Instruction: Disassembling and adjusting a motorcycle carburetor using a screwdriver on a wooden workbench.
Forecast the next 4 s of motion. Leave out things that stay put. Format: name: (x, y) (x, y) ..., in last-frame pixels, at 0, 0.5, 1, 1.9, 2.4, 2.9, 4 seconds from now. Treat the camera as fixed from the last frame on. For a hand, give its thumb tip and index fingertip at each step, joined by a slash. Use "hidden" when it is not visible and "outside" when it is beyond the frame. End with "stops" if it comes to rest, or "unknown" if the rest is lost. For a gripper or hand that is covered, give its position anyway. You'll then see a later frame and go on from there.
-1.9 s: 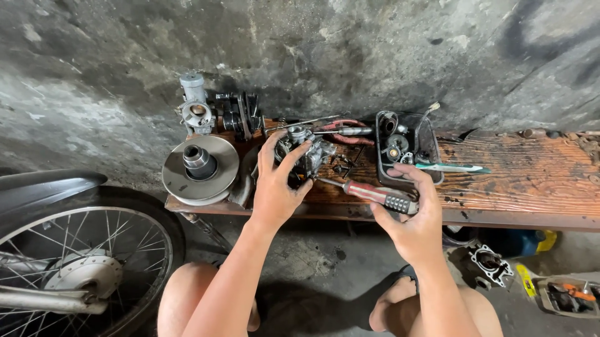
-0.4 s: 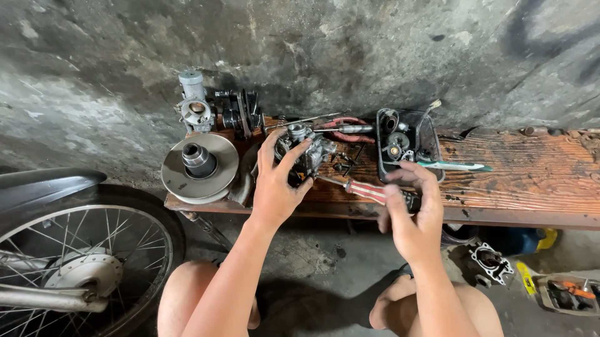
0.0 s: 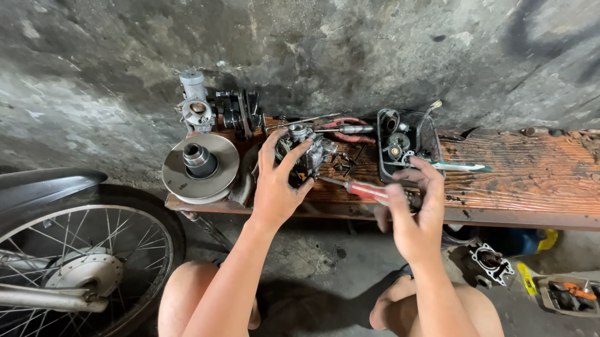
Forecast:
left hand: (310, 177)/(311, 141) (310, 177)/(311, 141) (311, 177)/(311, 141) (310, 177)/(312, 141) (311, 178)/(311, 142) (311, 177)/(311, 142) (314, 173)/(309, 174)
right hand: (395, 186)/(412, 159) (393, 192)/(408, 164) (389, 192)/(417, 160) (394, 188)/(408, 163) (383, 196)/(405, 163) (395, 186)/(404, 165) (391, 183)/(404, 171)

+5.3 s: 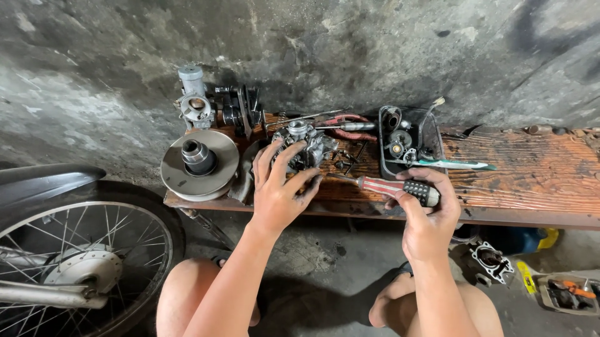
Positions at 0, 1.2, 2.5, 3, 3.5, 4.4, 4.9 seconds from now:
screwdriver with stars-and-stripes handle: (386, 187) (389, 187) (389, 187) (390, 186) (390, 187) (394, 185) (411, 184)
left hand: (319, 171)/(316, 171) (316, 169)/(314, 172) (319, 169)/(314, 172) (315, 172)/(315, 173) (318, 168)/(314, 172) (325, 175)/(325, 176) (339, 186)/(354, 182)
right hand: (400, 190)/(413, 173) (401, 190)/(414, 174) (399, 191)/(411, 177) (403, 190)/(415, 175) (402, 190)/(412, 176) (408, 187)/(420, 174) (423, 188)/(437, 178)

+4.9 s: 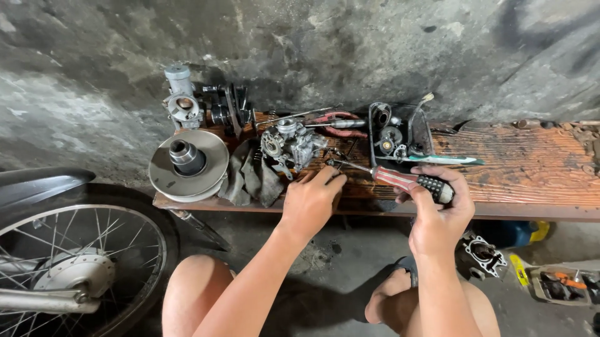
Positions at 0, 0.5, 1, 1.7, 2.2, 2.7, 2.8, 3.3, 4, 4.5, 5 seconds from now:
screwdriver with stars-and-stripes handle: (399, 180) (414, 183) (398, 183) (378, 178) (383, 181) (376, 184) (375, 186) (376, 185) (382, 180) (381, 182) (372, 180)
silver metal carburetor: (292, 145) (292, 145) (292, 145) (292, 147) (305, 148) (300, 148) (298, 152) (297, 145) (306, 146) (305, 150) (299, 144)
left hand: (329, 184)/(344, 180) (339, 183)/(343, 165) (316, 161)/(302, 129) (303, 167)/(294, 126) (309, 169)/(313, 134) (311, 168)/(311, 133) (308, 171)/(309, 137) (310, 161)/(307, 124) (314, 139)/(315, 126) (317, 155)/(313, 136) (312, 145)/(305, 128)
right hand: (411, 183)/(424, 173) (423, 187)/(436, 178) (408, 184)/(418, 177) (384, 178)/(393, 175) (391, 179)/(398, 175) (393, 184)/(401, 178) (390, 185)/(398, 179) (391, 184)/(400, 177) (398, 181)/(405, 174) (396, 185)/(404, 179) (387, 182)/(396, 177)

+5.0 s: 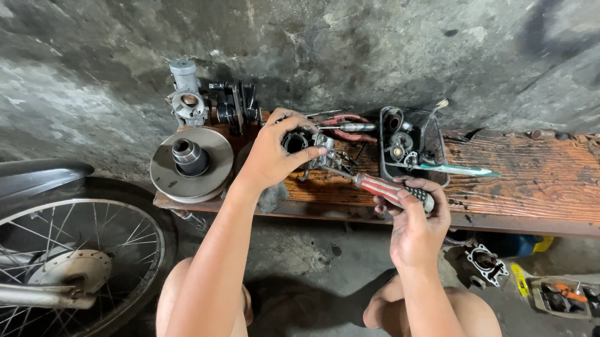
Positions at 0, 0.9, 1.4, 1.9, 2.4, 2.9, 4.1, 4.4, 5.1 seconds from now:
screwdriver with stars-and-stripes handle: (383, 189) (382, 187) (384, 187) (384, 189) (384, 196) (385, 187) (386, 177) stops
right hand: (399, 192)/(408, 187) (398, 189)/(407, 182) (402, 188)/(409, 183) (401, 189)/(409, 184) (392, 206)/(405, 203) (413, 181)/(404, 182) (396, 186)/(424, 155) (424, 173)/(430, 152) (430, 179)/(427, 153)

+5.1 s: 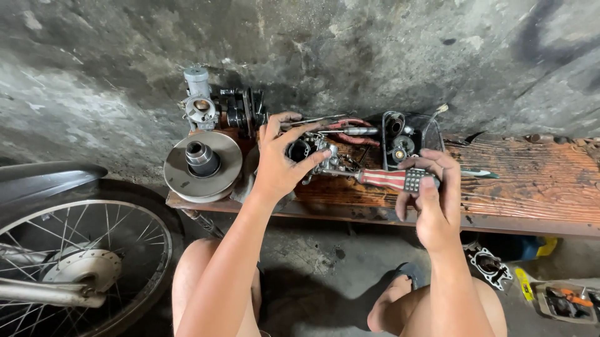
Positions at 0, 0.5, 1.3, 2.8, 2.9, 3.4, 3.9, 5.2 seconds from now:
screwdriver with stars-and-stripes handle: (389, 179) (389, 182) (388, 181) (393, 163) stops
left hand: (330, 151)/(320, 126) (328, 153)/(336, 148) (324, 177)/(332, 148) (319, 166)/(329, 138) (319, 166)/(330, 137) (320, 166)/(329, 138) (320, 169)/(330, 139) (323, 163)/(321, 155)
right hand: (430, 180)/(427, 155) (426, 181)/(425, 156) (428, 172)/(436, 147) (414, 170)/(434, 144) (431, 169)/(439, 145) (437, 171)/(457, 150) (406, 180)/(434, 145) (427, 162)/(433, 135)

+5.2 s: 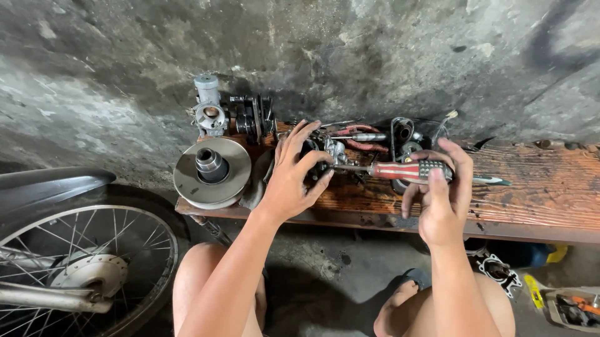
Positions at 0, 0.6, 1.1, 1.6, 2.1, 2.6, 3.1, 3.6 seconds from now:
screwdriver with stars-and-stripes handle: (401, 171) (402, 174) (402, 175) (401, 175) (404, 174) (406, 177) (400, 175) (390, 224)
right hand: (438, 170)/(444, 142) (430, 175)/(438, 145) (415, 183)/(438, 151) (428, 174)/(430, 151) (424, 187)/(434, 157) (416, 185)/(436, 154) (422, 178)/(434, 154) (375, 199)/(367, 163)

